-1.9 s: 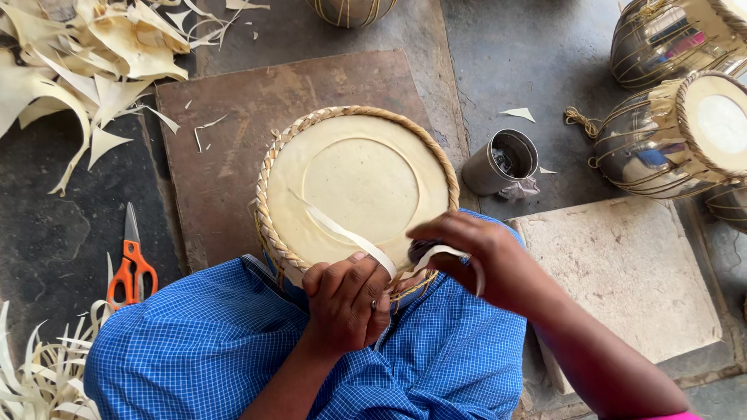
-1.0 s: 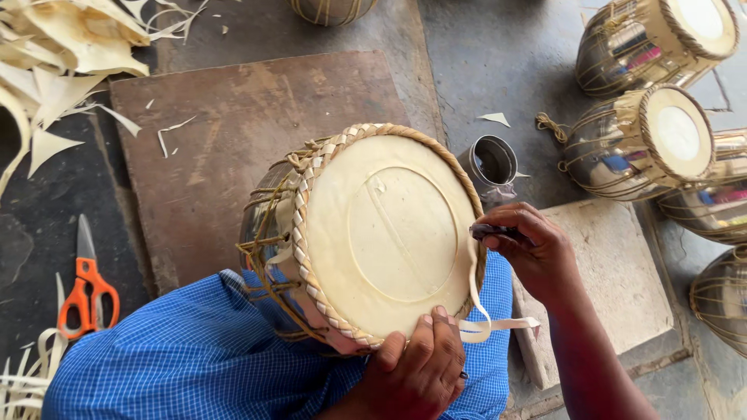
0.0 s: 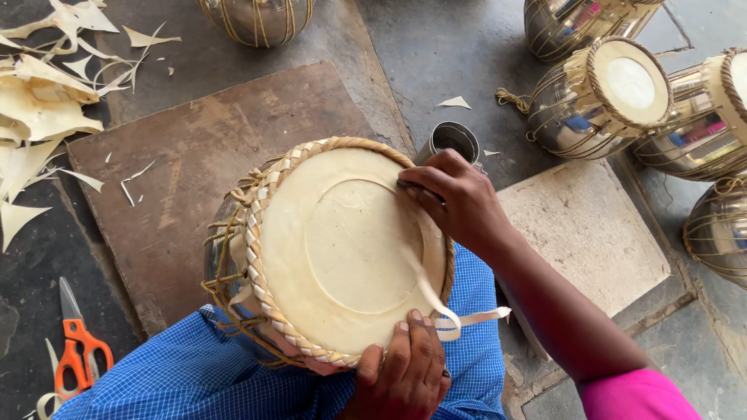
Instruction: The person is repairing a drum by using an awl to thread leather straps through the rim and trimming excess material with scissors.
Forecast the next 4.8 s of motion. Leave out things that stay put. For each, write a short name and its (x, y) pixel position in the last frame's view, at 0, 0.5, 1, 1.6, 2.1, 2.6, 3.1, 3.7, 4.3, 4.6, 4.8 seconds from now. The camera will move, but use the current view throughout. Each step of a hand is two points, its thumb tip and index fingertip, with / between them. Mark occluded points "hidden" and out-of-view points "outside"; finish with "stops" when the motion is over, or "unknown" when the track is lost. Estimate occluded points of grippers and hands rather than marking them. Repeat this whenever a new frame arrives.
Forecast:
drum with cream hide head and braided rim: (335, 251) (336, 251) (335, 251) (338, 247) (332, 247) (334, 250) (342, 255) (354, 259) (351, 252) (352, 256) (356, 258)
small dark rag: (405, 183) (409, 208) (417, 236) (426, 273) (381, 212) (341, 156) (452, 217) hidden hidden hidden (442, 282)
left hand: (442, 359)/(424, 321) (437, 359)/(422, 318) (432, 348)/(416, 308) (423, 341)/(413, 307) (420, 339)/(411, 306) (428, 340)/(416, 312) (424, 345)/(415, 314) (427, 347)/(419, 321) (421, 338)/(413, 319) stops
right hand: (412, 198)/(408, 180) (423, 224)/(412, 213) (430, 248)/(416, 241) (437, 299)/(421, 295) (432, 257)/(427, 248) (337, 162)/(334, 151) (434, 221)/(433, 214) (423, 192)/(418, 179) (440, 281)/(437, 264) (443, 264)/(443, 253) (440, 285)/(446, 282)

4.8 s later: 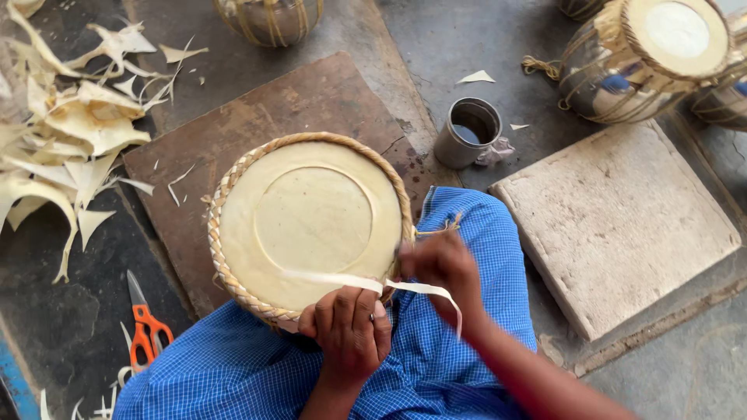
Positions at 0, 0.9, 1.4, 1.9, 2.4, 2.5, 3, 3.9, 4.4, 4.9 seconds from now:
drum with cream hide head and braided rim: (310, 231) (316, 229) (326, 226) (327, 221) (332, 229) (336, 223) (348, 213) (342, 210) (341, 213) (345, 216)
small dark rag: (403, 251) (409, 255) (412, 243) (399, 264) (393, 180) (402, 184) (414, 218) (409, 219) stops
awl with dark wooden handle: hidden hidden hidden (387, 315) (354, 327) stops
left hand: (378, 301)/(374, 284) (388, 303)/(381, 275) (384, 298)/(379, 279) (375, 290)/(370, 270) (346, 278)/(343, 263) (343, 278)/(341, 261) (340, 278)/(339, 257) (340, 283)/(338, 260) (341, 285)/(337, 263) (341, 287)/(338, 266)
right hand: (403, 253)/(404, 251) (408, 257)/(411, 249) (410, 256)/(417, 251) (397, 281)/(405, 257) (400, 192)/(401, 174) (409, 195)/(410, 175) (398, 234)/(407, 213) (388, 238)/(400, 214) (386, 241)/(399, 212) (384, 243)/(396, 212)

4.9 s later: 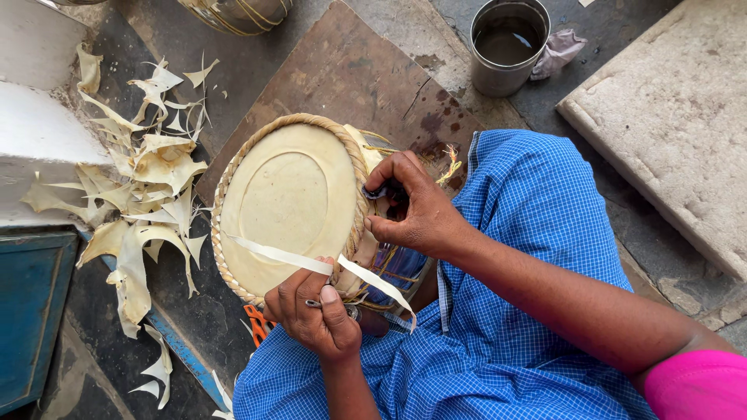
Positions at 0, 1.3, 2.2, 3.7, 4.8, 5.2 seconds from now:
drum with cream hide head and braided rim: (315, 216) (346, 202) (327, 207) (323, 204) (295, 204) (284, 201)
small dark rag: (386, 192) (362, 189) hidden (387, 174) (484, 14) (476, 13)
awl with dark wooden handle: (360, 315) (350, 302) (339, 300) (348, 301) (347, 303) (347, 296)
left hand: (327, 288)/(330, 264) (298, 273)/(305, 251) (302, 274)/(307, 251) (315, 272)/(321, 247) (323, 279)/(322, 255) (326, 271)/(325, 245)
right hand: (370, 225)/(374, 187) (362, 220)/(359, 189) (365, 238)/(342, 217) (384, 197)/(373, 164) (484, 22)/(474, 5) (491, 9)/(471, 8)

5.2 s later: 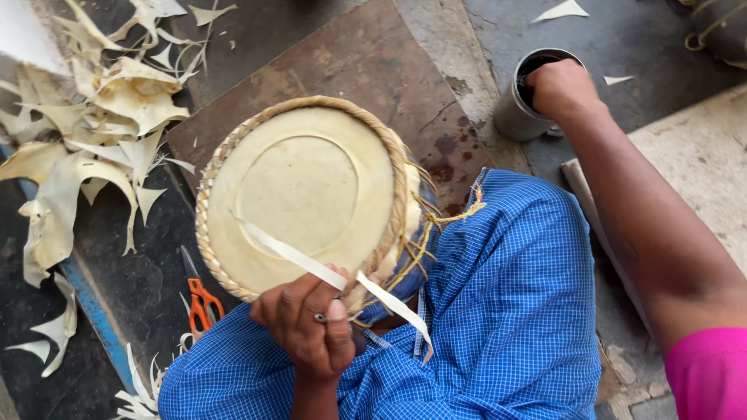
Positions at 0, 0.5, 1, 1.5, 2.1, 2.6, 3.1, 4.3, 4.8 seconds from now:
drum with cream hide head and braided rim: (313, 210) (299, 253) (286, 268) (287, 275) (278, 265) (276, 267) (277, 264) (272, 267) (270, 259)
small dark rag: (526, 84) (424, 162) (396, 224) (270, 163) (402, 238) (394, 281) (404, 228) (261, 159) (406, 127)
left hand: (338, 304)/(341, 272) (375, 348)/(372, 315) (380, 354)/(374, 321) (381, 355)/(371, 323) (364, 349)/(361, 323) (355, 351)/(358, 327) (357, 348)/(359, 324) stops
right hand: (542, 88)/(524, 78) (427, 157)/(418, 138) (396, 233)/(382, 224) (278, 164)/(265, 157) (401, 255)/(396, 240) (409, 298)/(396, 287) (395, 239)/(387, 225) (253, 158)/(248, 152) (410, 134)/(404, 126)

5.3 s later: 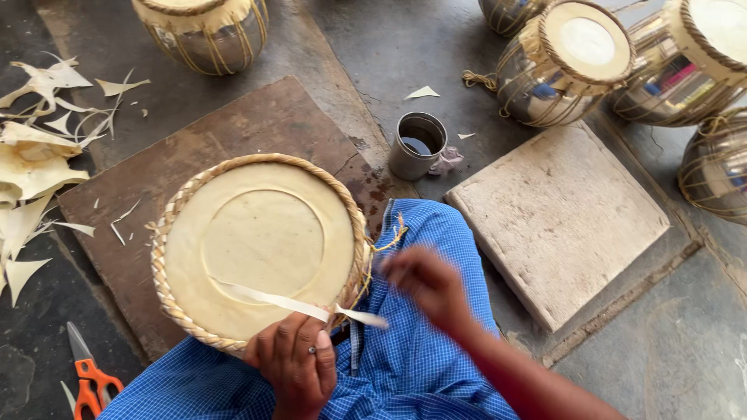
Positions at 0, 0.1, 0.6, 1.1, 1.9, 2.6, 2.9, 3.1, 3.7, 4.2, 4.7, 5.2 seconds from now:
drum with cream hide head and braided rim: (260, 254) (263, 256) (282, 255) (268, 280) (264, 277) (254, 248) (247, 239) (246, 236) (247, 231) (250, 235) (253, 235) (258, 237)
small dark rag: (427, 202) (446, 208) (495, 200) (480, 228) stops
awl with dark wooden handle: hidden hidden (337, 357) (380, 409) (448, 298) (370, 304) (355, 290) (352, 288) (347, 276) (336, 277) stops
left hand: (323, 334)/(320, 319) (324, 335)/(321, 320) (338, 362)/(333, 343) outside/(360, 417) (345, 333)/(327, 329) (280, 249)/(271, 248) (303, 257)/(261, 235) (306, 256)/(258, 234) (305, 251)/(252, 232) (293, 241)/(241, 233) (284, 239)/(232, 235) (281, 239)/(228, 237)
right hand: (399, 277)/(397, 264) (447, 221)/(446, 206) (495, 206)/(502, 191) outside/(382, 370) (455, 324)/(436, 283) (379, 335)/(376, 286) (363, 323)/(363, 275) (362, 320)/(361, 273) (357, 298)/(351, 259) (344, 296)/(341, 260) (343, 291)/(339, 257) (343, 288)/(334, 258)

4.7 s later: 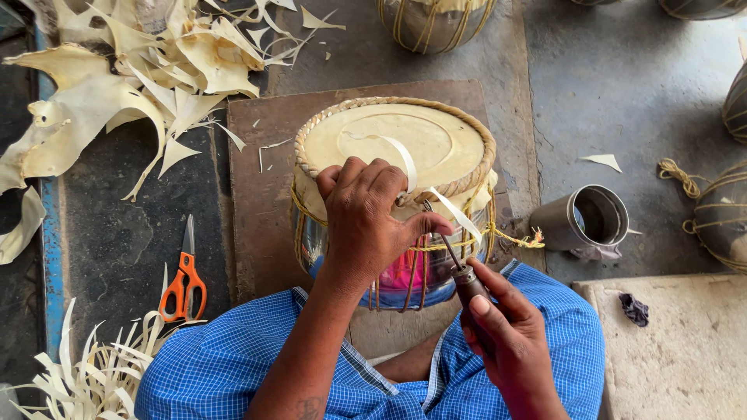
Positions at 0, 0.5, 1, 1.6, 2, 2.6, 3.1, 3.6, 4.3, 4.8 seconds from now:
drum with cream hide head and braided rim: (394, 198) (395, 202) (391, 227) (406, 255) (411, 245) stops
awl with dark wooden handle: (465, 279) (462, 279) (497, 361) outside outside outside outside outside hidden hidden
left hand: (456, 226)/(401, 196) (453, 225)/(396, 195) (447, 282)/(419, 258) (456, 403)/(433, 384) outside outside outside outside outside/(453, 412) outside
right hand: (471, 303)/(476, 264) (469, 298)/(468, 261) (520, 379)/(489, 341) outside/(485, 410) outside outside outside outside (472, 394)/(449, 353) outside

